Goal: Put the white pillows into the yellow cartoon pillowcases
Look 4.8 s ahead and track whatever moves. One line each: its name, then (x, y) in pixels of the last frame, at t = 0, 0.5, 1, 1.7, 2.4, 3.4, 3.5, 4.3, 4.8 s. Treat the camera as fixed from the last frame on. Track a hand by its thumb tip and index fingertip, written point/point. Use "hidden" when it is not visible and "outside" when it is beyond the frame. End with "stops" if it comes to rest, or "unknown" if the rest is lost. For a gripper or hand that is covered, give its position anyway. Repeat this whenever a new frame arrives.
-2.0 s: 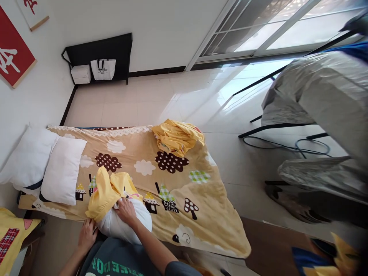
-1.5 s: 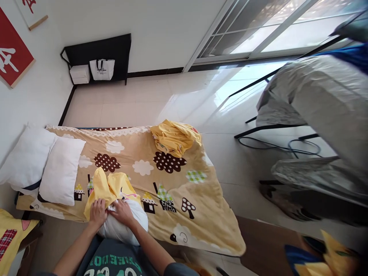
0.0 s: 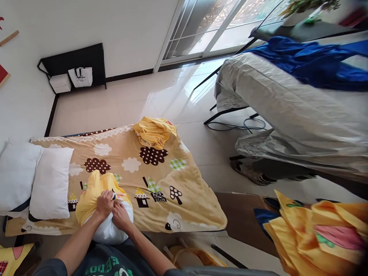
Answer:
white pillow: (110, 228) (106, 225) (102, 216) (103, 210) (107, 208) (103, 195) (102, 197) (93, 192) (96, 199)
yellow cartoon pillowcase: (101, 192) (102, 192) (98, 185) (100, 185) (104, 181) (98, 169) (97, 169) (88, 162) (88, 166)
left hand: (110, 199)/(112, 197) (103, 198)/(105, 197) (97, 202)/(99, 202) (85, 207)/(88, 200) (81, 201)/(86, 199) (80, 198)/(81, 194) (79, 198)/(81, 195) (68, 192)/(70, 192) (72, 198)/(74, 204)
right hand: (112, 211)/(108, 205) (112, 223)/(112, 209) (103, 201)/(103, 197) (117, 196)/(113, 197) (128, 195)/(124, 194) (126, 191)/(124, 193) (126, 191)/(123, 193) (117, 186)/(117, 191) (119, 187)/(118, 190)

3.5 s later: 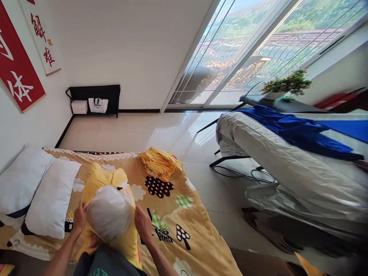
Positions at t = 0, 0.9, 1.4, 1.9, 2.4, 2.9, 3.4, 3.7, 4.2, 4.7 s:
white pillow: (109, 212) (104, 201) (107, 207) (108, 203) (108, 224) (108, 212) (108, 214) (107, 215) (108, 230) (111, 242)
yellow cartoon pillowcase: (108, 182) (104, 172) (104, 175) (118, 179) (115, 186) (105, 178) (105, 180) (104, 180) (102, 193) (109, 209)
left hand: (86, 206)/(88, 204) (81, 196)/(82, 197) (86, 202)/(85, 209) (91, 204)/(90, 210) (95, 210)/(93, 217) (85, 207)/(82, 215) (86, 208)/(81, 217) (85, 209)/(81, 216) (91, 236)/(85, 237) (88, 228)/(82, 234)
right hand: (134, 210)/(130, 212) (127, 201)/(126, 206) (131, 199)/(129, 203) (123, 200)/(122, 205) (117, 200)/(118, 208) (123, 195)/(128, 206) (123, 199)/(129, 210) (122, 199)/(129, 211) (115, 218)/(118, 229) (122, 242)/(133, 247)

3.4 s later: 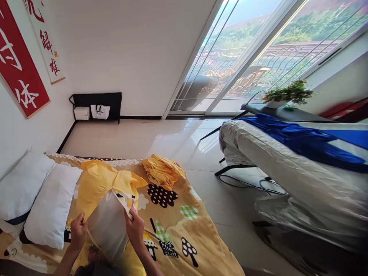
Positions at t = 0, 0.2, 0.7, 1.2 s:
white pillow: (109, 225) (108, 226) (109, 242) (111, 255)
yellow cartoon pillowcase: (106, 188) (105, 188) (102, 201) (109, 219)
left hand: (86, 217)/(81, 226) (86, 218)/(81, 226) (91, 248)/(84, 248) (88, 239)/(81, 245)
right hand: (124, 208)/(130, 221) (123, 208)/(131, 221) (116, 228)/(119, 241) (123, 256)/(134, 262)

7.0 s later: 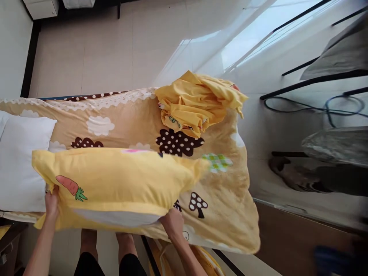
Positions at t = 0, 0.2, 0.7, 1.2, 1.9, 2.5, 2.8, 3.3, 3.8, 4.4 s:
white pillow: (115, 217) (120, 206) (113, 210) (107, 223) (99, 207) (97, 194) (94, 194) (100, 185) (93, 185) (103, 177)
yellow cartoon pillowcase: (115, 184) (108, 182) (106, 183) (107, 190) (97, 182) (99, 170) (97, 171) (94, 168) (95, 165) (105, 158)
right hand: (172, 215)/(167, 217) (172, 211)/(166, 209) (154, 207)/(155, 206) (163, 212)/(159, 214) (159, 206)/(151, 192) (146, 188)/(131, 180) (142, 182)/(128, 174) (140, 186)/(148, 177) (139, 198)/(135, 198) (151, 203)/(145, 208)

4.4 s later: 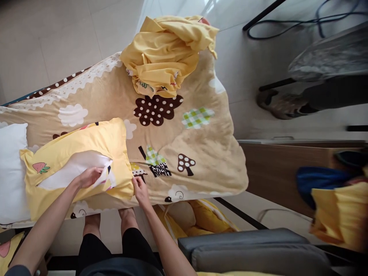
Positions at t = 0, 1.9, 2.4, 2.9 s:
yellow cartoon pillowcase: (79, 149) (76, 155) stops
right hand: (133, 177)/(132, 182) (123, 143)/(118, 139) (120, 144)/(118, 142) (121, 145)/(117, 142)

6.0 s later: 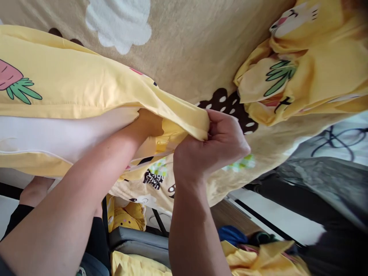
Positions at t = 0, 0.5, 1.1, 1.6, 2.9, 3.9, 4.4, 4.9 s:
white pillow: hidden hidden (71, 140) (71, 144) hidden (72, 149) (73, 147) (73, 151)
yellow cartoon pillowcase: (78, 87) (76, 87) (72, 96) (75, 105) (74, 105) (76, 109) (75, 105) (78, 107)
right hand: (195, 129)/(189, 115) (196, 129)/(195, 116) (134, 175)/(133, 164) (117, 194)/(117, 196) (129, 176)/(124, 164) (132, 192)/(131, 198) (132, 196)/(130, 203) (137, 188)/(135, 194)

